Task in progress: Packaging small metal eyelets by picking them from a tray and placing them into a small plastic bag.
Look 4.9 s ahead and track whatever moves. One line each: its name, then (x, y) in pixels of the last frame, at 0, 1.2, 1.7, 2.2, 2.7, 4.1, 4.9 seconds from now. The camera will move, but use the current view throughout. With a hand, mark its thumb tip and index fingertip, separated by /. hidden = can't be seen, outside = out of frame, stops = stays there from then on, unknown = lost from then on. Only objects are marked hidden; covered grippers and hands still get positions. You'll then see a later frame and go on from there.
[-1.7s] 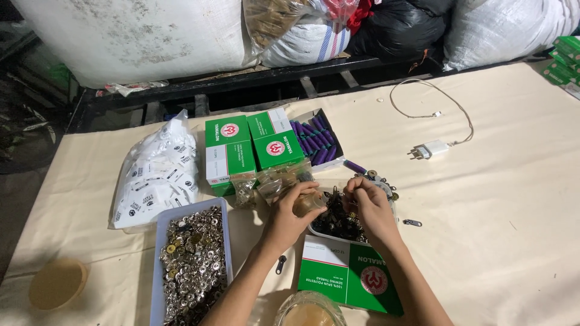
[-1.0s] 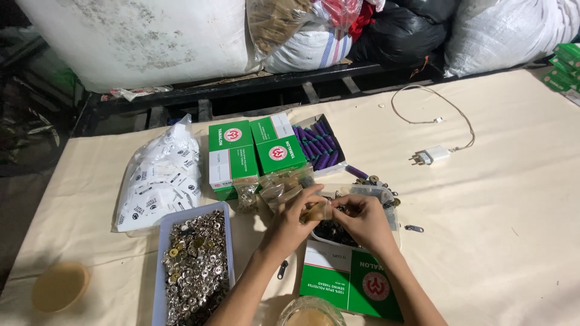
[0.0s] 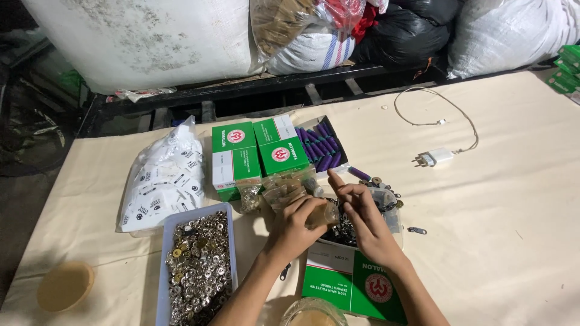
small clear plastic bag: (323, 215) (298, 192) (313, 206) (317, 208) (313, 203) (310, 202) (307, 196)
left hand: (328, 219)/(328, 201) (308, 197)/(304, 183) (330, 209)/(319, 190) (331, 213)/(325, 192) (326, 201)/(320, 188) (323, 201)/(319, 187) (314, 198)/(312, 188)
right hand: (348, 205)/(335, 191) (343, 217)/(346, 210) (345, 195)/(342, 196) (352, 190)/(342, 191) (354, 213)/(354, 204) (340, 214)/(333, 205) (334, 209)/(332, 203)

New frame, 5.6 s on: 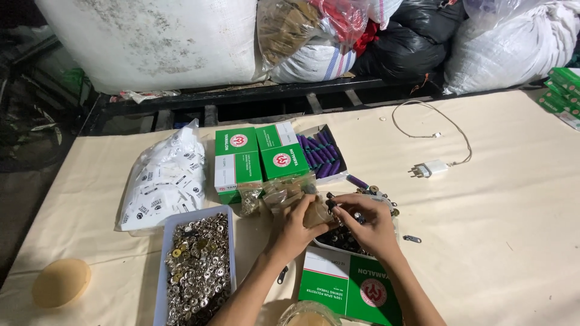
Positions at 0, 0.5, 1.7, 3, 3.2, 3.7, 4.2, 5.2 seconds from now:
small clear plastic bag: (316, 214) (315, 212) (319, 216) (312, 202) (316, 205) (322, 209) (318, 211) (302, 205)
left hand: (334, 224)/(317, 200) (334, 219)/(317, 200) (336, 234)/(322, 191) (310, 212)/(310, 204) (314, 212)/(313, 203) (317, 210)/(321, 204) (315, 217)/(320, 210) (306, 201)/(309, 214)
right hand: (336, 208)/(331, 197) (334, 208)/(326, 199) (338, 210)/(324, 208) (357, 194)/(340, 199) (350, 192)/(338, 211) (343, 197)/(340, 218) (330, 219)/(329, 211) (346, 222)/(345, 219)

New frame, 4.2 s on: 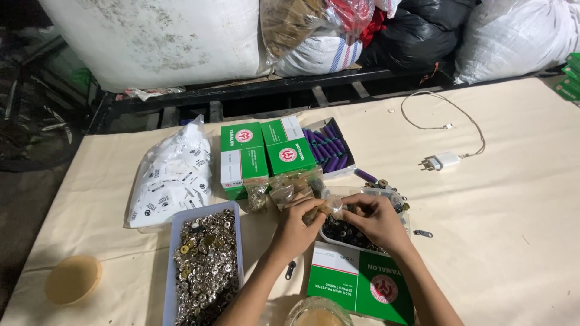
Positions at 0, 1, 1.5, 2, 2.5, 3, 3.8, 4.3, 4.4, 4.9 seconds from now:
small clear plastic bag: (326, 206) (309, 201) (315, 201) (325, 209) (320, 208) (319, 208) (321, 210) (315, 205) (317, 206) (319, 210)
left hand: (323, 213)/(328, 206) (314, 197)/(317, 210) (330, 207)/(318, 199) (339, 214)/(329, 203) (333, 210)/(325, 201) (333, 207)/(325, 200) (336, 213)/(325, 202) (325, 201)/(321, 201) (330, 203)/(323, 202) (338, 213)/(326, 199)
right hand: (339, 215)/(338, 207) (355, 218)/(354, 215) (359, 200)/(358, 204) (380, 216)/(377, 217) (357, 211)/(344, 207) (340, 216)/(338, 205) (354, 203)/(352, 201) (355, 208)/(344, 195) (352, 210)/(342, 203) (356, 200)/(351, 198)

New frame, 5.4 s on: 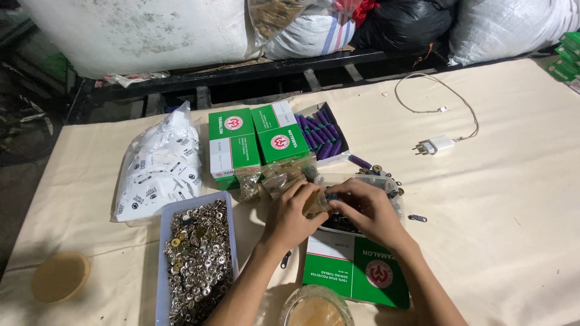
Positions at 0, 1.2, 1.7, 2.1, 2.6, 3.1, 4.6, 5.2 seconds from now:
small clear plastic bag: (315, 202) (299, 186) (301, 188) (304, 192) (302, 193) (303, 192) (309, 198) (310, 197)
left hand: (328, 210)/(321, 191) (310, 183)/(308, 182) (313, 184)/(312, 182) (318, 186)/(318, 191) (318, 187)/(317, 187) (319, 189)/(319, 187) (325, 199)/(318, 186) (321, 194)/(321, 185)
right hand: (332, 202)/(327, 189) (325, 227)/(350, 192) (346, 201)/(349, 189) (354, 192)/(354, 183) (352, 190)/(354, 182) (348, 189)/(346, 181) (336, 192)/(332, 191) (337, 184)/(326, 185)

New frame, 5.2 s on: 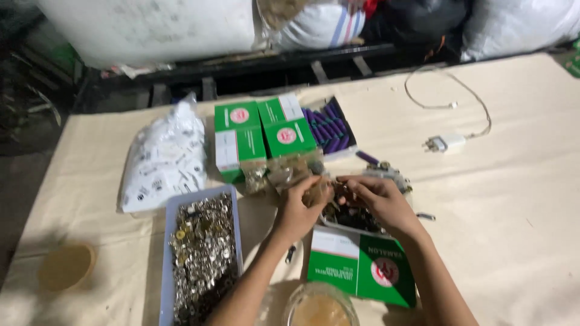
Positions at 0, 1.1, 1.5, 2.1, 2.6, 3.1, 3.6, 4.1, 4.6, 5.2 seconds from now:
small clear plastic bag: (318, 193) (317, 193) (323, 198) (320, 200) (316, 193) (295, 183) (312, 191) (325, 204) (323, 204) (320, 199)
left hand: (330, 190)/(329, 181) (326, 190)/(326, 182) (330, 203)/(334, 183) (336, 200)/(339, 190) (329, 186)/(329, 180) (294, 170)/(302, 187) (324, 182)/(325, 183) (338, 201)/(339, 190) (336, 198)/(340, 194) (334, 199)/(336, 195)
right hand: (346, 180)/(335, 181) (352, 189)/(350, 176) (345, 193)/(344, 183) (357, 183)/(357, 175) (344, 223)/(365, 193) (350, 203)/(360, 187) (347, 186)/(348, 191) (351, 196)/(338, 193) (350, 198)/(339, 187) (348, 195)/(338, 185)

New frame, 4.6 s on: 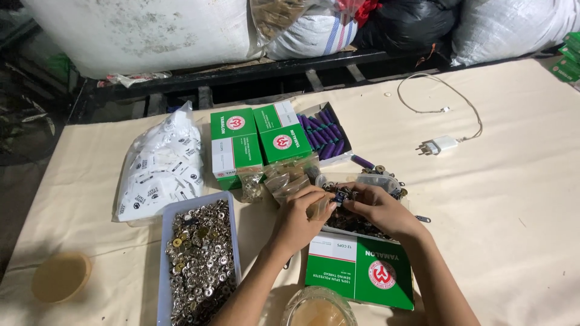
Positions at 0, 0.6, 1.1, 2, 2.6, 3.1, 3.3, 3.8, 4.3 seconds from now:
small clear plastic bag: (318, 208) (315, 203) (313, 201) (316, 203) (311, 198) (308, 191) (311, 196) (316, 198) (287, 181)
left hand: (331, 201)/(335, 197) (329, 202)/(331, 199) (326, 197)/(325, 199) (334, 202)/(323, 198) (333, 193)/(317, 197) (322, 192)/(312, 180) (326, 196)/(316, 183) (329, 200)/(323, 184) (293, 175)/(294, 171)
right hand: (345, 201)/(334, 191) (343, 199)/(333, 189) (341, 198)/(332, 185) (340, 191)/(335, 180) (354, 189)/(344, 175) (334, 207)/(327, 199) (342, 194)/(339, 184) (343, 196)/(344, 182) (323, 212)/(317, 198)

